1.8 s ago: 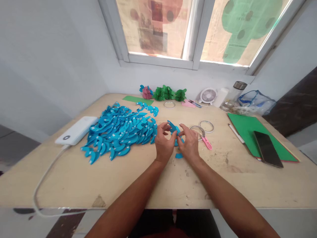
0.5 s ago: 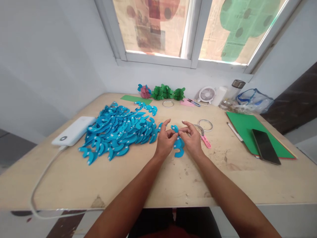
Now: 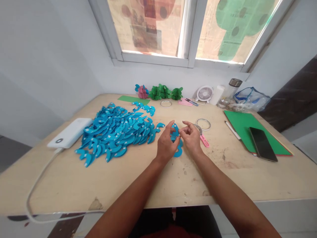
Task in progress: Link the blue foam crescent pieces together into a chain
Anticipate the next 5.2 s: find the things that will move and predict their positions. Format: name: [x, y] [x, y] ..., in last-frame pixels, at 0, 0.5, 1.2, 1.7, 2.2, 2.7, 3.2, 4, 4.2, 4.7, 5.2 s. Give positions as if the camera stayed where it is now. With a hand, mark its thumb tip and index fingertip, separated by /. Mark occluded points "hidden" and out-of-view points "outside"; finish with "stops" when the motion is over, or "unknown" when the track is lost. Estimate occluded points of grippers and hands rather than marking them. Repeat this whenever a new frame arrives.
joined blue foam crescent pieces: [176, 130] [175, 129] [177, 129] [177, 130] [173, 131] [172, 131] [172, 131] [179, 134] [180, 135] [181, 139] [181, 138]
left hand: [178, 137]/[174, 122] [177, 135]/[173, 121] [178, 135]/[174, 124] [176, 133]/[175, 126] [175, 131]/[167, 122] [171, 131]/[163, 121] [173, 133]/[166, 121] [181, 139]/[180, 126] [181, 140]/[182, 127] stops
right hand: [179, 131]/[182, 123] [179, 130]/[181, 123] [179, 129]/[181, 123] [180, 129]/[181, 124] [176, 133]/[178, 125] [177, 133]/[176, 132] [175, 134]/[175, 136] [181, 129]/[184, 124] [181, 129]/[184, 124] [183, 128]/[185, 123] [185, 128]/[185, 121]

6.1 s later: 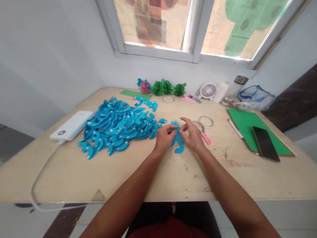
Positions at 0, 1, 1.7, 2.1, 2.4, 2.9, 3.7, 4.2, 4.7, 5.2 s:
left hand: [177, 132]/[179, 128] [177, 133]/[180, 130] [177, 133]/[180, 131] [177, 134]/[180, 131] [177, 134]/[180, 131] [177, 134]/[180, 132] [177, 134]/[181, 130] [178, 133]/[179, 129] [181, 132]/[181, 132] [180, 136]/[182, 135]
right hand: [181, 132]/[179, 119] [182, 132]/[179, 118] [183, 132]/[180, 118] [183, 132]/[180, 119] [182, 132]/[180, 119] [183, 131]/[180, 119] [183, 131]/[181, 119] [182, 132]/[182, 120] [184, 130]/[184, 119] [185, 128]/[187, 119]

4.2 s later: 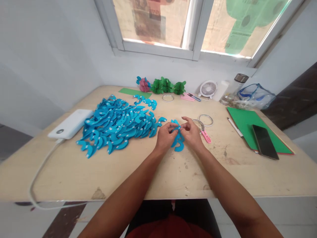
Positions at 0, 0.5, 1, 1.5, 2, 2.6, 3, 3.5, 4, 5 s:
joined blue foam crescent pieces: [178, 129] [180, 129] [181, 128] [181, 128] [182, 129] [181, 128] [174, 123] [175, 122] [174, 123] [174, 125]
left hand: [178, 131]/[179, 128] [181, 131]/[181, 131] [180, 134]/[182, 133] [181, 133]/[182, 126] [180, 135]/[186, 130] [180, 134]/[185, 134] [173, 126]/[175, 123] [175, 127]/[176, 126] [174, 128]/[175, 130] [174, 127]/[175, 129]
right hand: [182, 130]/[182, 118] [183, 129]/[184, 117] [185, 126]/[187, 117] [186, 126]/[186, 117] [188, 125]/[186, 118] [186, 125]/[187, 118] [184, 127]/[181, 122] [181, 132]/[176, 127] [181, 133]/[175, 129] [182, 130]/[178, 130]

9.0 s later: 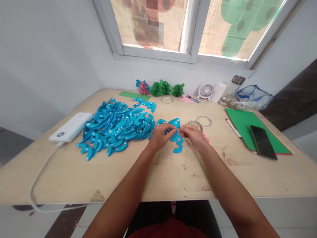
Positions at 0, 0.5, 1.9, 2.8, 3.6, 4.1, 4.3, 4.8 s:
left hand: [175, 130]/[177, 132] [176, 131]/[178, 131] [172, 128]/[173, 122] [178, 128]/[175, 131] [178, 129]/[176, 129] [178, 129]/[176, 129] [178, 129]/[176, 130] [175, 130]/[175, 132]

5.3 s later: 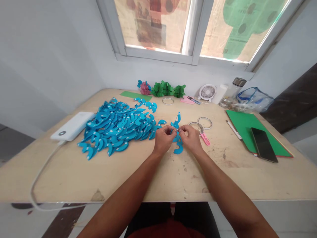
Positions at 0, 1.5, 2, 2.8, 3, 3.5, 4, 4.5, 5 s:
joined blue foam crescent pieces: [176, 124] [173, 122] [174, 122] [176, 123] [177, 123] [179, 125] [179, 126] [181, 127] [183, 128]
left hand: [175, 131]/[176, 132] [177, 129]/[175, 131] [178, 130]/[176, 131] [179, 130]/[177, 132] [179, 130]/[178, 130] [179, 128]/[177, 131] [178, 127]/[176, 134] [184, 133]/[181, 136] [182, 135]/[181, 138]
right hand: [181, 131]/[178, 133] [180, 129]/[179, 131] [180, 129]/[180, 131] [179, 130]/[180, 131] [180, 129]/[181, 131] [179, 129]/[181, 132] [184, 123]/[181, 129] [181, 127]/[182, 130] [180, 128]/[183, 131]

